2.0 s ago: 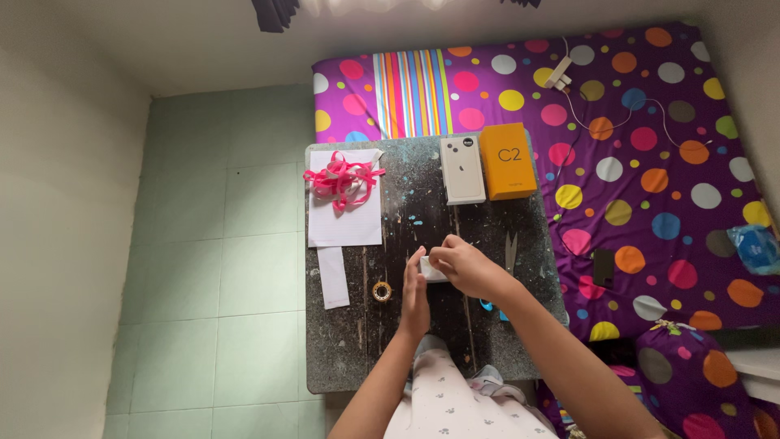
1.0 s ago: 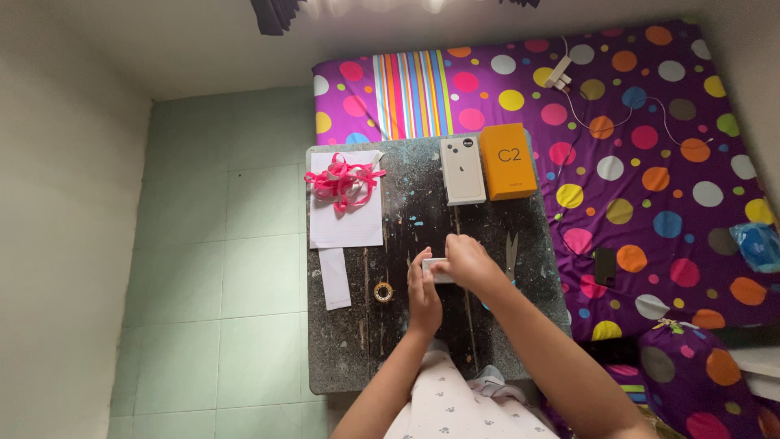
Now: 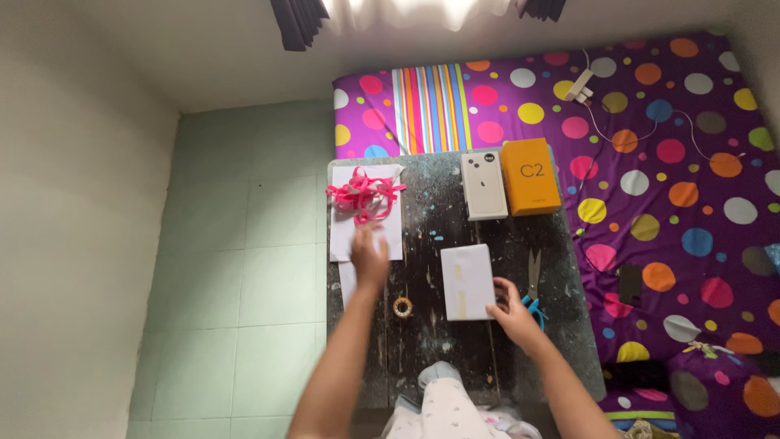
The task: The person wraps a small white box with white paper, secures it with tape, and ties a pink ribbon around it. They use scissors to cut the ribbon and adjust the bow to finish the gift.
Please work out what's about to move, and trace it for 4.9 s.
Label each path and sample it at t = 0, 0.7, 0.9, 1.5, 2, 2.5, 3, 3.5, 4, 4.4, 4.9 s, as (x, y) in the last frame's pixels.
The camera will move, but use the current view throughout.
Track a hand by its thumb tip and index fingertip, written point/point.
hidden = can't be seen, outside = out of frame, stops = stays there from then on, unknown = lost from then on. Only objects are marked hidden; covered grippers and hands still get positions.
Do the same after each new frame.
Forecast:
pink ribbon: (364, 195) (372, 191) (374, 191) (384, 176) (409, 229) (430, 206) (440, 208) (459, 208) (491, 208) (539, 164) (573, 211)
white ribbon: (396, 174) (392, 171) (392, 173) (394, 162) (406, 236) (398, 187) (385, 172) (390, 170) (396, 172) (410, 186) (408, 148)
left hand: (382, 239)/(379, 227) (358, 207)/(355, 199) (363, 200)/(357, 195) (372, 179)/(374, 184) (420, 239)/(417, 235) (371, 222)/(373, 224) (324, 200)/(326, 211) (315, 199)/(319, 207) (304, 194)/(313, 201) (382, 226)/(377, 237) (381, 219)/(375, 223)
right hand: (488, 305)/(494, 281) (485, 315)/(494, 299) (486, 315)/(495, 299) (478, 275)/(493, 248) (417, 240)/(415, 225) (452, 215)/(455, 209) (465, 216)/(460, 211) (483, 210)/(476, 207) (558, 181)/(535, 184) (682, 87)/(645, 99) (630, 153)/(609, 149)

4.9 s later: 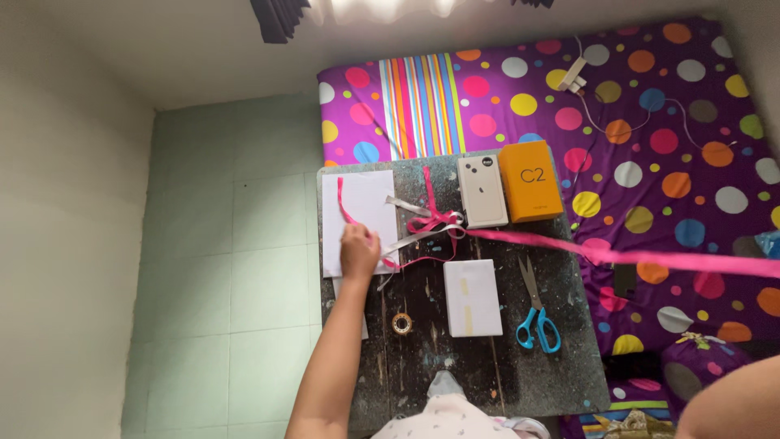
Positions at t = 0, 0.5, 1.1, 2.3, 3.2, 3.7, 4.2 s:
pink ribbon: (597, 252) (493, 241) (496, 257) (435, 231) (315, 219) (331, 197) (387, 197)
left hand: (375, 233)/(369, 237) (379, 203)/(378, 206) (402, 233)/(409, 241) (426, 234)/(437, 252) outside/(10, 202) (49, 164)/(100, 165) (384, 220)/(390, 232)
right hand: (658, 186)/(633, 179) (500, 227)/(485, 219) (440, 300)/(437, 291) (419, 254)/(433, 226) (535, 243)/(533, 259) (523, 210)/(516, 221) (483, 201)/(480, 206)

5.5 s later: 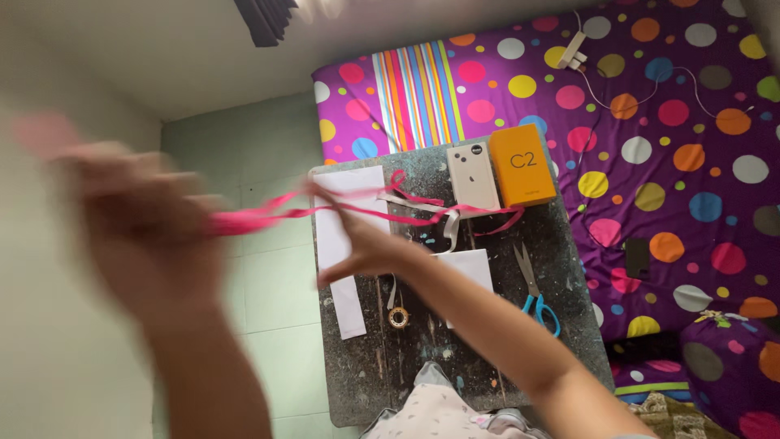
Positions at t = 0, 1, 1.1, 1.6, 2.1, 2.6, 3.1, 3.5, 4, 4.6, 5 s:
pink ribbon: (286, 213) (327, 217) (326, 218) (328, 222) (423, 223) (431, 226) (360, 252) (342, 265) (347, 290) (407, 274) (445, 292)
left hand: (78, 176)/(101, 214) (116, 176)/(132, 188) (88, 193)/(98, 204) (65, 227)/(90, 226) (361, 199)/(370, 202) (445, 225)/(434, 218) (343, 275)/(347, 282) (247, 275)/(258, 281) (131, 338)/(138, 334) (456, 299)/(455, 273) (443, 290)/(430, 297)
right hand: (329, 281)/(322, 194) (484, 235)/(481, 248) (507, 227)/(507, 243) (533, 216)/(518, 218) (497, 203)/(486, 194) (456, 215)/(442, 203) (435, 213)/(415, 191) (392, 255)/(386, 254) (502, 248)/(508, 253) (525, 281)/(526, 286) (556, 267)/(557, 273)

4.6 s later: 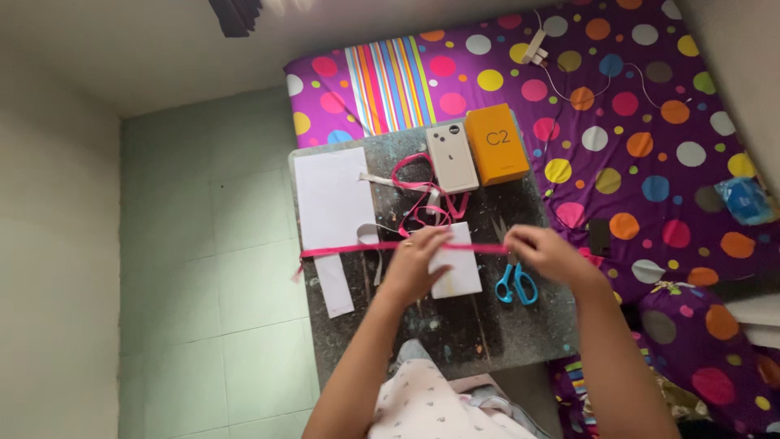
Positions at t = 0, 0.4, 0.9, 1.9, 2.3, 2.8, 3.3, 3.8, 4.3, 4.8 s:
small box wrapped in white paper: (455, 262) (455, 262) (463, 265) (460, 281) (461, 281) (461, 281) (479, 285) (469, 292) stops
pink ribbon: (396, 245) (432, 266) (401, 283) (440, 248) (418, 261) (392, 271) (427, 281) (426, 285) (421, 291) (421, 303)
left hand: (444, 266)/(442, 241) (430, 263)/(418, 271) (429, 251)/(429, 258) (405, 254)/(416, 255) (419, 254)/(414, 263) (436, 284)/(429, 286) (405, 284)/(398, 285) (366, 299)/(360, 296) (350, 299)/(344, 299) (376, 318)/(357, 328)
right hand: (508, 244)/(508, 250) (534, 235)/(535, 242) (469, 257)/(476, 248) (506, 225)/(508, 225) (515, 249)/(521, 251) (498, 273)/(505, 273) (484, 303)/(501, 282) (525, 267)/(533, 268) (540, 262)/(539, 276) (537, 244)/(517, 254)

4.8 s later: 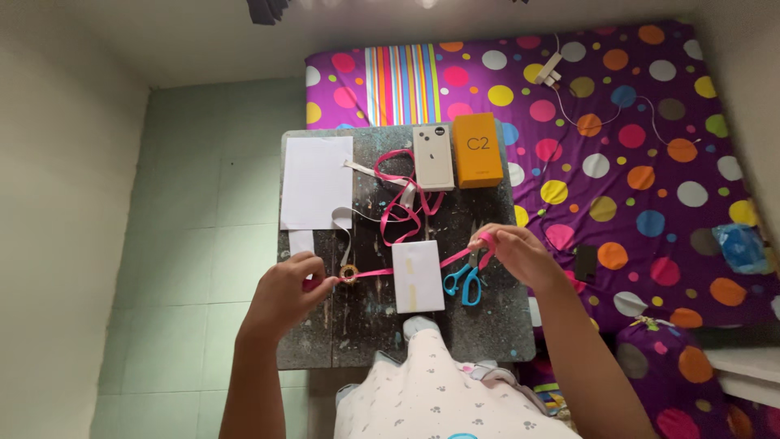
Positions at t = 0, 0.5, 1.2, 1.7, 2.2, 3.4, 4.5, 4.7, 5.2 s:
pink ribbon: (380, 272) (462, 226) (425, 200) (417, 200) (413, 215) (408, 228) (410, 224) (417, 212) (408, 218)
left hand: (334, 278)/(315, 285) (393, 261)/(387, 250) (435, 203)/(434, 182) (429, 206)/(422, 204) (430, 207)/(420, 193) (424, 206)/(415, 203) (415, 210)/(408, 208) (414, 210)/(402, 204) (426, 216)/(423, 211)
right hand: (502, 233)/(482, 241) (471, 221)/(461, 217) (431, 212)/(426, 197) (431, 214)/(426, 195) (440, 210)/(430, 196) (427, 218)/(419, 202) (427, 219)/(421, 207) (432, 221)/(426, 204) (431, 228)/(421, 213)

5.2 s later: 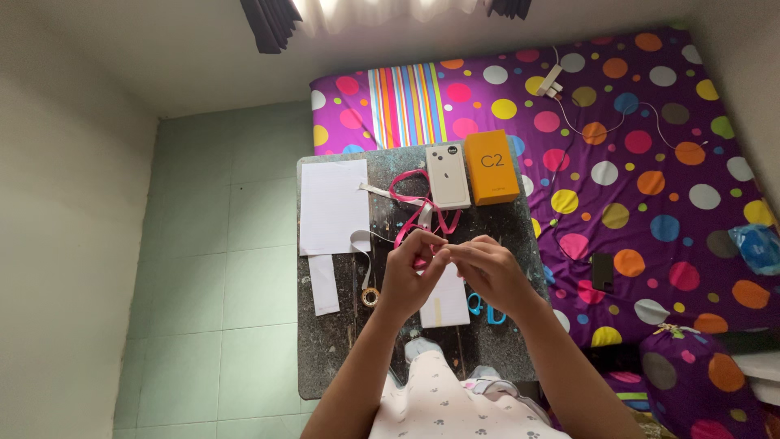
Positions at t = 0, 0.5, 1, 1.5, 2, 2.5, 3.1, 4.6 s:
pink ribbon: (429, 254) (446, 231) (445, 237) (438, 235) (445, 226) (461, 220) (460, 224) (465, 248)
left hand: (446, 251)/(443, 246) (397, 233)/(413, 229) (416, 229)/(416, 234) (436, 239)/(438, 237) (440, 234)/(445, 228) (451, 229)/(446, 216) (476, 235)/(463, 222) (473, 255)/(474, 247)
right hand: (452, 263)/(442, 248) (476, 240)/(468, 228) (478, 242)/(477, 229) (478, 231)/(470, 233) (476, 226)/(465, 232) (466, 226)/(460, 214) (464, 226)/(469, 220) (462, 219)/(463, 234)

